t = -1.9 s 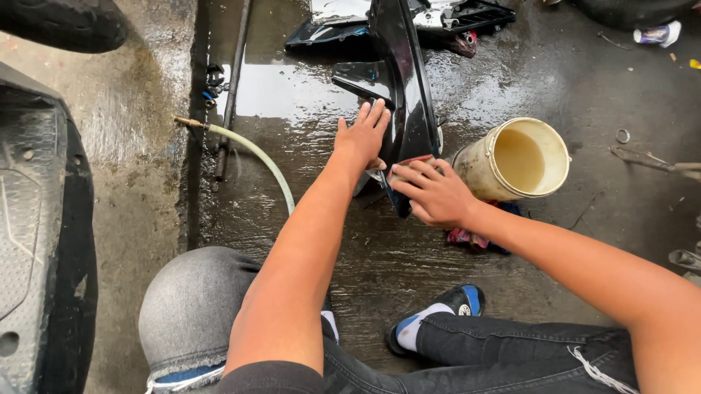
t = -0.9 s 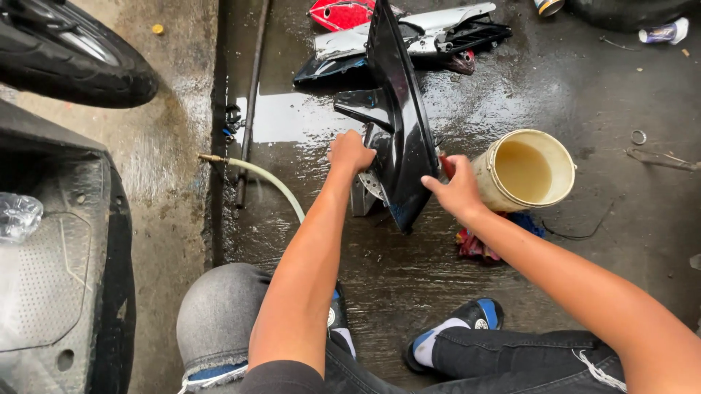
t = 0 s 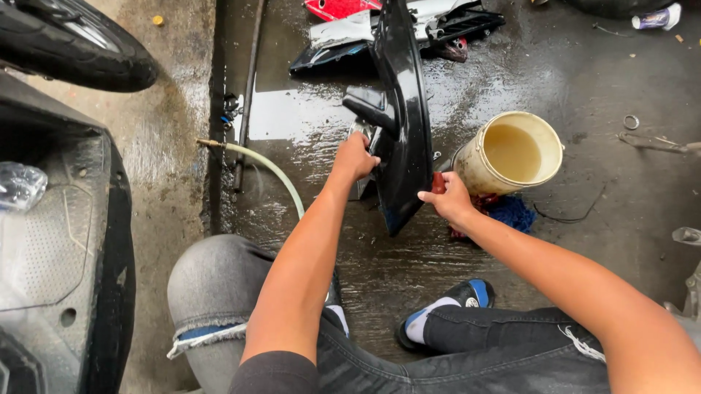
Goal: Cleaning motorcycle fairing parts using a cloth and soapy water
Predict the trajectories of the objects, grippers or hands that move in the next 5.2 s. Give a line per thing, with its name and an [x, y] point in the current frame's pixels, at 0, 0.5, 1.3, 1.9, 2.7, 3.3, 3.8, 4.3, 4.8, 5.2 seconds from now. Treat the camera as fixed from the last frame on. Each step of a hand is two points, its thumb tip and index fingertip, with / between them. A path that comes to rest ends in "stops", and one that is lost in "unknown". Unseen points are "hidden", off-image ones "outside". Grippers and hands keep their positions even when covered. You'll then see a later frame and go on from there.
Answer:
small red scrubbing pad: [438, 183] [416, 181] [399, 211] [407, 188] [395, 216] [409, 201] [418, 200] [422, 205] [417, 191] [418, 176]
left hand: [380, 161]/[366, 147] [383, 180]/[367, 159] [380, 177]/[366, 167] stops
right hand: [418, 195]/[434, 180] [415, 203]/[406, 184] [412, 240]/[382, 226] [410, 222]/[383, 205] [409, 252]/[378, 238] [419, 235]/[387, 221] [425, 236]/[399, 216] [429, 239]/[401, 225] [418, 225]/[391, 206] [415, 209]/[393, 186]

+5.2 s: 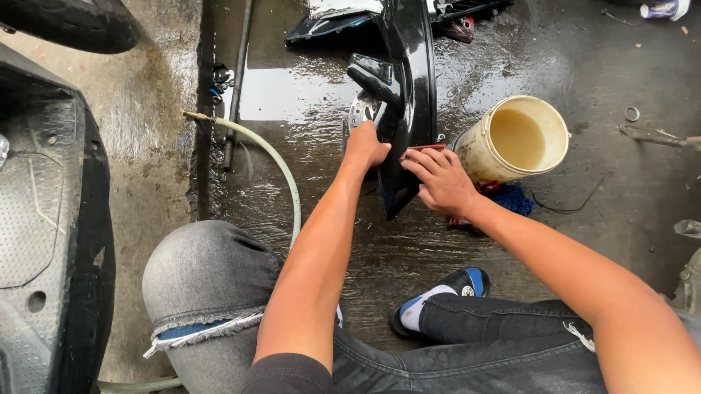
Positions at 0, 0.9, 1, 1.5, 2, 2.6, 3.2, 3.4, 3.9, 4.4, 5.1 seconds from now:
small red scrubbing pad: [426, 149] [416, 147] [418, 145] [395, 166] [393, 163] [420, 124] [418, 132] [395, 164] [389, 176] [398, 176] [413, 161]
left hand: [385, 145]/[372, 139] [377, 135]/[373, 116] [373, 130]/[376, 117] [377, 145]/[372, 132] [376, 146]/[370, 137] stops
right hand: [421, 184]/[399, 158] [411, 183]/[389, 164] [412, 179]/[393, 157] [398, 198]/[377, 185] [399, 196]/[381, 186] [410, 159]/[394, 143] [407, 167]/[390, 146] [400, 197]/[381, 185] [397, 211]/[373, 196] [408, 209]/[380, 196] [410, 195]/[386, 172]

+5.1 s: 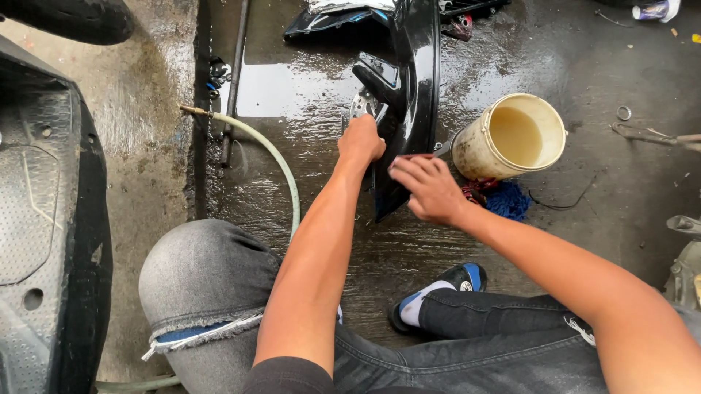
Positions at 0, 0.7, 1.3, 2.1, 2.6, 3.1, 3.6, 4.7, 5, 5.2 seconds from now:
small red scrubbing pad: [414, 158] [388, 198] [403, 187] [413, 182] [426, 165] [407, 159] [394, 175] [414, 139] [407, 146] [415, 126]
right hand: [412, 192]/[387, 169] [403, 231]/[374, 216] [412, 222]/[382, 208] [410, 221]/[389, 202] [408, 208]/[401, 177] [388, 204]/[379, 173] [382, 223]/[374, 192] [377, 178]/[386, 145] [375, 184]/[383, 146] [379, 157]/[392, 121]

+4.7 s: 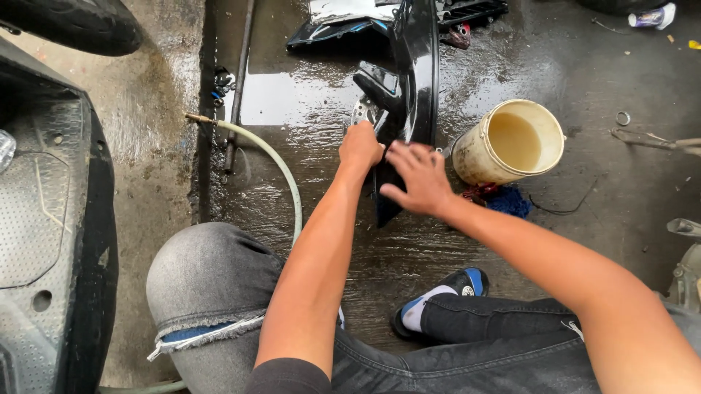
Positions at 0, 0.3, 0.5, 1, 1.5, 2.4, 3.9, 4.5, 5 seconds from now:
small red scrubbing pad: [416, 148] [410, 154] [417, 135] [407, 137] [404, 151] [396, 119] [412, 139] [404, 152] [405, 136]
left hand: [378, 149]/[368, 140] [373, 143]/[373, 138] [375, 149]/[376, 138] [376, 149]/[378, 129] [376, 151]/[376, 128] [374, 151]/[376, 145] stops
right hand: [380, 186]/[389, 153] [378, 192]/[386, 155] [382, 165]/[394, 130] [373, 170]/[384, 137] [377, 201]/[379, 156] [376, 164]/[372, 120] [408, 171]/[392, 137] [405, 187]/[380, 155] [402, 172]/[380, 138]

